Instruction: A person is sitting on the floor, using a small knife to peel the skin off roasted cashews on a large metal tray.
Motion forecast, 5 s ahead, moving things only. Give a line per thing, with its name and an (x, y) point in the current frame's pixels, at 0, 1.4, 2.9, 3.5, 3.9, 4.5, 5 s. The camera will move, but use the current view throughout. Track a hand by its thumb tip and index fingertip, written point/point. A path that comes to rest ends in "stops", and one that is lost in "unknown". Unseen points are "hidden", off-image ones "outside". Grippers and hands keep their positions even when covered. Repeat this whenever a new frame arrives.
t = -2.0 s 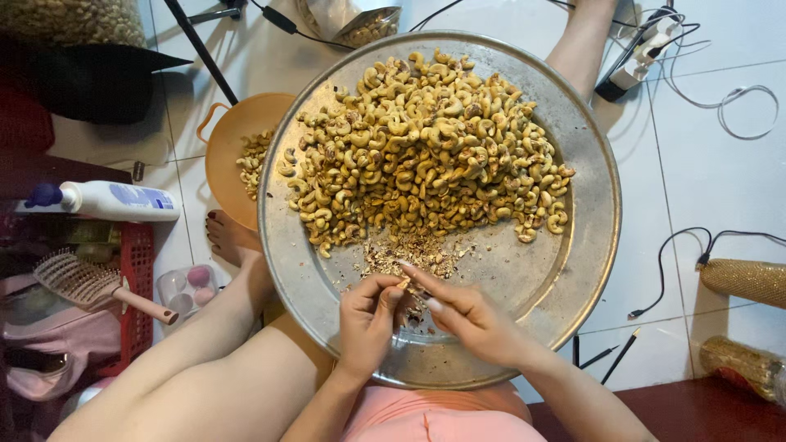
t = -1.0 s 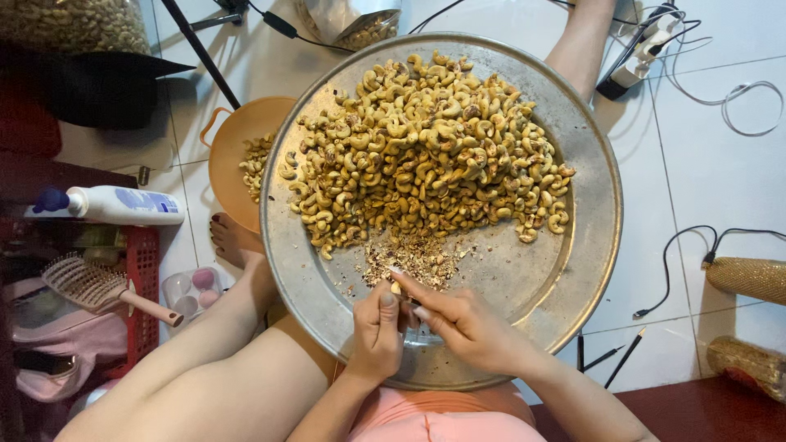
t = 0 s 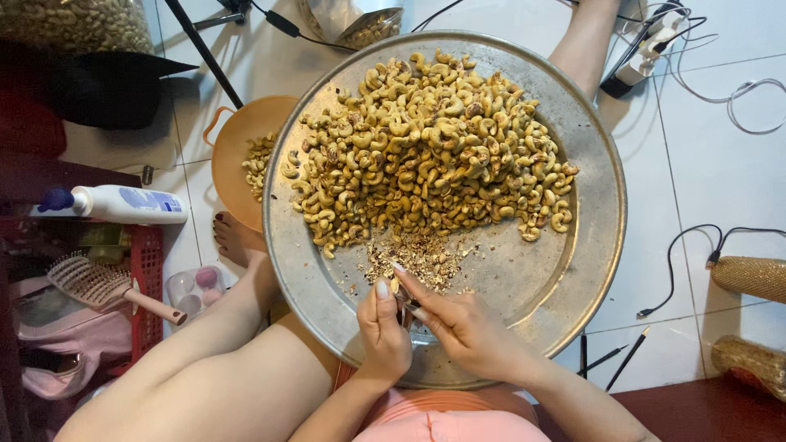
small dark knife: (408, 301) (411, 300) (422, 292) (473, 265) (463, 277) (452, 281) (427, 291)
roasted cashew: hidden hidden hidden hidden hidden (395, 258) (407, 279)
left hand: (380, 290)/(394, 316) (383, 293)/(396, 316) (396, 290)/(410, 314) (355, 239)/(383, 243) (398, 240)/(398, 234) (397, 262)/(401, 250) (409, 286)/(416, 275)
right hand: (415, 317)/(398, 270) (414, 310)/(391, 272) (429, 300)/(403, 279) (475, 277)/(456, 243) (465, 287)/(438, 260) (453, 290)/(439, 241) (429, 305)/(412, 257)

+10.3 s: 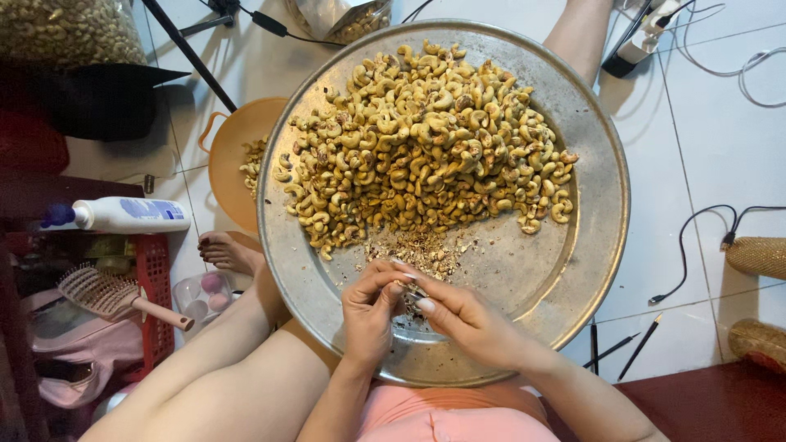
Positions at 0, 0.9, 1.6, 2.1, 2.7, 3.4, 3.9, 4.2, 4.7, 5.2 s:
small dark knife: (415, 292) (415, 287) (444, 270) (446, 270) (454, 273) (424, 282) (410, 287) stops
roasted cashew: hidden hidden hidden hidden (377, 249) (385, 268) (396, 280) stops
left hand: (399, 284)/(408, 279) (398, 278)/(411, 275) (196, 159)/(220, 154) (381, 239)/(376, 223) (380, 249)/(381, 231) (384, 273)/(388, 259) (389, 289)/(407, 278) (400, 282)/(389, 301) (376, 278)/(401, 266) (386, 274)/(402, 269)
right hand: (420, 305)/(397, 270) (422, 301)/(420, 248) (455, 289)/(439, 243) (454, 287)/(445, 237) (458, 290)/(445, 243) (427, 296)/(423, 242) (414, 298)/(404, 239) (418, 292)/(411, 244) (413, 292)/(410, 245) (419, 295)/(404, 238)

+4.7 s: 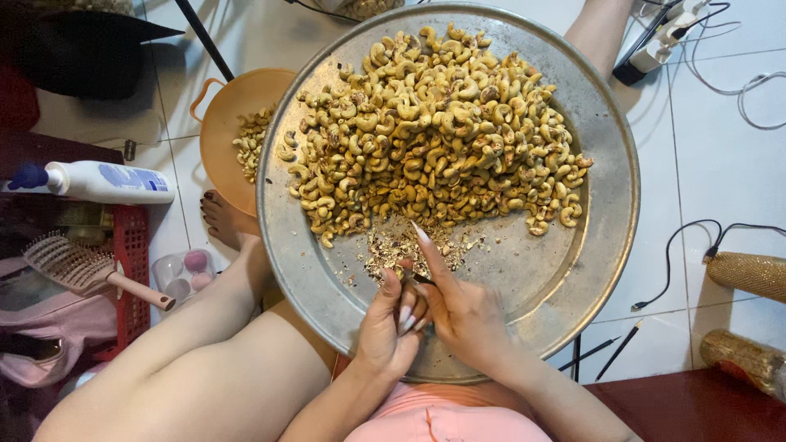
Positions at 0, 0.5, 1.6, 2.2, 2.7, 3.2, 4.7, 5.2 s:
small dark knife: (421, 279) (425, 283) (474, 274) (478, 281) (448, 279) (452, 279) (440, 288) (442, 290)
roasted cashew: hidden hidden hidden (402, 232) (387, 242) (402, 256) (418, 282) (421, 283)
left hand: (387, 273)/(413, 263) (397, 270)/(412, 265) (385, 240)/(390, 216) (400, 238)/(398, 234) (378, 235)/(399, 230) (407, 263)/(411, 231) (422, 288)/(428, 272) (425, 290)/(431, 273)
right hand: (425, 290)/(426, 242) (433, 294)/(422, 235) (475, 282)/(473, 226) (482, 290)/(476, 234) (451, 294)/(443, 240) (457, 293)/(442, 245) (449, 301)/(425, 258) (450, 302)/(427, 260)

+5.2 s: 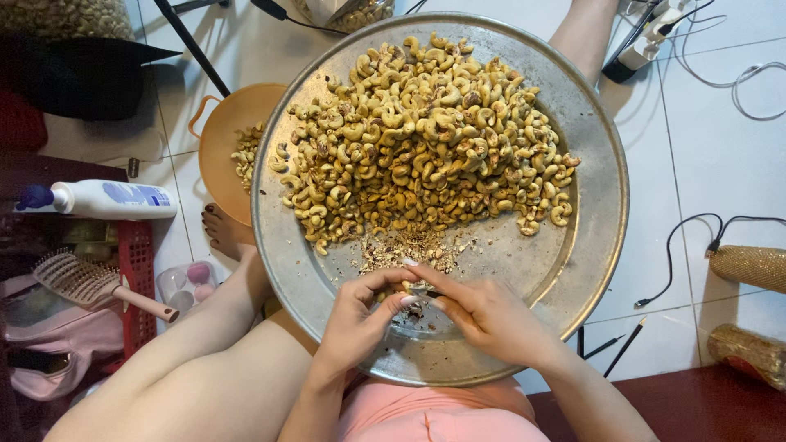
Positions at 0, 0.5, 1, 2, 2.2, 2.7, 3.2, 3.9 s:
left hand: (412, 294)/(417, 277) (414, 297)/(419, 279) (423, 313)/(412, 287) (418, 303)/(421, 288) (415, 303)/(411, 288) (417, 307)/(418, 283) (419, 308)/(415, 297) (415, 303)/(415, 291)
right hand: (437, 305)/(413, 264) (435, 301)/(410, 266) (441, 315)/(416, 267) (442, 311)/(411, 269) (457, 315)/(411, 278) (441, 320)/(414, 276) (457, 308)/(412, 282) (464, 318)/(418, 277)

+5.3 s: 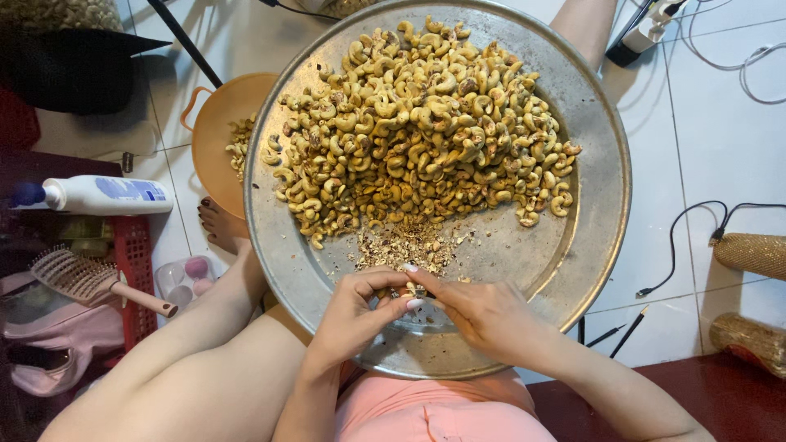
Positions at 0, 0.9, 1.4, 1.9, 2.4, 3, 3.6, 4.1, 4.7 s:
small dark knife: (425, 295) (459, 278) (454, 281) (451, 273) (442, 282) (421, 286) (424, 285) (458, 264) (457, 276)
roasted cashew: hidden hidden (376, 248) (381, 276) (387, 270) (403, 273) (406, 275) hidden hidden
left hand: (416, 300)/(419, 286) (365, 219)/(365, 217) (376, 253)/(399, 240) (395, 284)/(388, 272) (383, 272)/(397, 247) (400, 284)/(411, 268) (402, 283)/(412, 301) (324, 233)/(356, 246) (351, 228)/(359, 229)
right hand: (442, 306)/(414, 271) (463, 292)/(443, 258) (457, 295)/(435, 261) (451, 286)/(434, 246) (445, 294)/(432, 239) (430, 301)/(413, 258) (432, 300)/(410, 257) (459, 279)/(444, 240) (463, 294)/(445, 259)

